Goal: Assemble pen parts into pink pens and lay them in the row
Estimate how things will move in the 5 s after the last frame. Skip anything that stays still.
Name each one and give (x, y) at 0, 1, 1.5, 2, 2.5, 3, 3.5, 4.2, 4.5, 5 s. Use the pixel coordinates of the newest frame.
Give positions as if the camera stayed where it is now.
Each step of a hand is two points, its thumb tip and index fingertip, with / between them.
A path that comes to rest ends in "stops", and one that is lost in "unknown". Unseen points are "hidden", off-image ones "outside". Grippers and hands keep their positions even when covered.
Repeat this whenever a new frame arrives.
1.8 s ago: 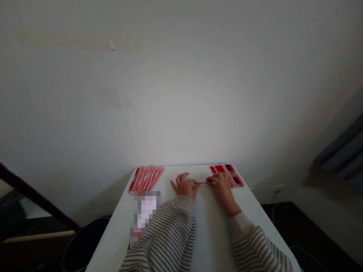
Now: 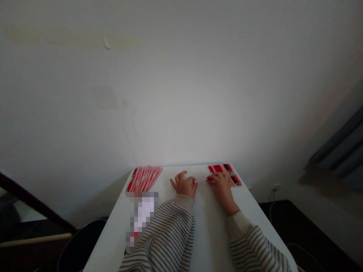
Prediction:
red pen cap: (210, 180) (211, 179) (209, 181) (204, 181) (204, 177) stops
red pen grip sleeve: hidden hidden hidden (179, 178) (179, 178) (179, 178) (179, 179) (188, 178) (194, 182) (197, 185)
left hand: (195, 185)/(195, 181) (198, 184)/(198, 183) (195, 184)/(195, 179) (183, 185)/(180, 179) (179, 184)/(177, 182) (178, 184)/(177, 183) (178, 184)/(177, 184) (184, 183)/(184, 183) (188, 185)/(188, 183) (191, 186)/(191, 185)
right hand: (210, 180)/(208, 178) (211, 180)/(209, 177) (211, 182)/(207, 180) (207, 182)/(203, 183) (209, 182)/(201, 179) (209, 182)/(200, 178) (210, 182)/(205, 178) (210, 181)/(206, 178) (204, 182)/(202, 177) (201, 185)/(199, 181)

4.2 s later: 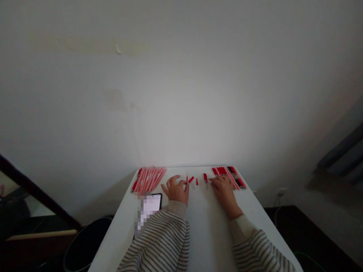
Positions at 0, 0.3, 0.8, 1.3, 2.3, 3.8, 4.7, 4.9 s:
red pen grip sleeve: (191, 180) (197, 184) (200, 186) (200, 187) (202, 184) (202, 183) (201, 185) (200, 185)
left hand: (187, 185)/(186, 184) (191, 187)/(191, 185) (194, 188)/(194, 186) (192, 187)/(193, 187) (178, 184)/(178, 184) (179, 183)/(178, 181) (195, 188)/(194, 184) (196, 189)/(195, 185)
right hand: (213, 183)/(209, 180) (207, 184)/(205, 179) (204, 187)/(201, 183) (204, 186)/(202, 185) (206, 185)/(204, 182) (207, 184)/(205, 182) (205, 185)/(204, 182) (204, 186)/(202, 183)

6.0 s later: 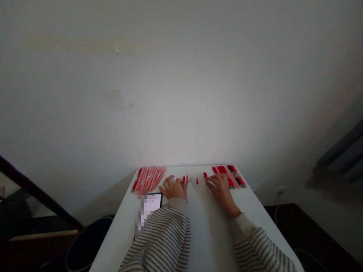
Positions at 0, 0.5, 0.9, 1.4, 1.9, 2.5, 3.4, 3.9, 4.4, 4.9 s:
left hand: (183, 184)/(181, 183) (183, 184)/(180, 183) (183, 186)/(175, 181) (184, 187)/(176, 181) (184, 187)/(175, 180) (184, 186)/(176, 181) (197, 183)/(195, 181) (195, 181)/(195, 180) (195, 182)/(195, 181) (197, 183)/(197, 182)

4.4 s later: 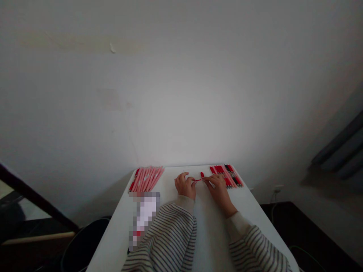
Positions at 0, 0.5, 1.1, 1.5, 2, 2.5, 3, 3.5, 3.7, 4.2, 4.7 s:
red pen cap: (202, 175) (202, 175) (202, 175) (202, 175) (202, 175) (202, 175) (202, 175) (202, 175) (202, 175) (207, 182) (207, 183)

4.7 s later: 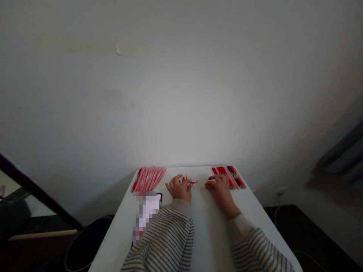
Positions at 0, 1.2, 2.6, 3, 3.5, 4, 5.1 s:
right hand: (207, 185)/(206, 185) (206, 182)/(205, 182) (207, 181)/(205, 180) (209, 180)/(207, 180) (209, 180)/(208, 177) (210, 179)/(210, 176) (205, 185)/(203, 183)

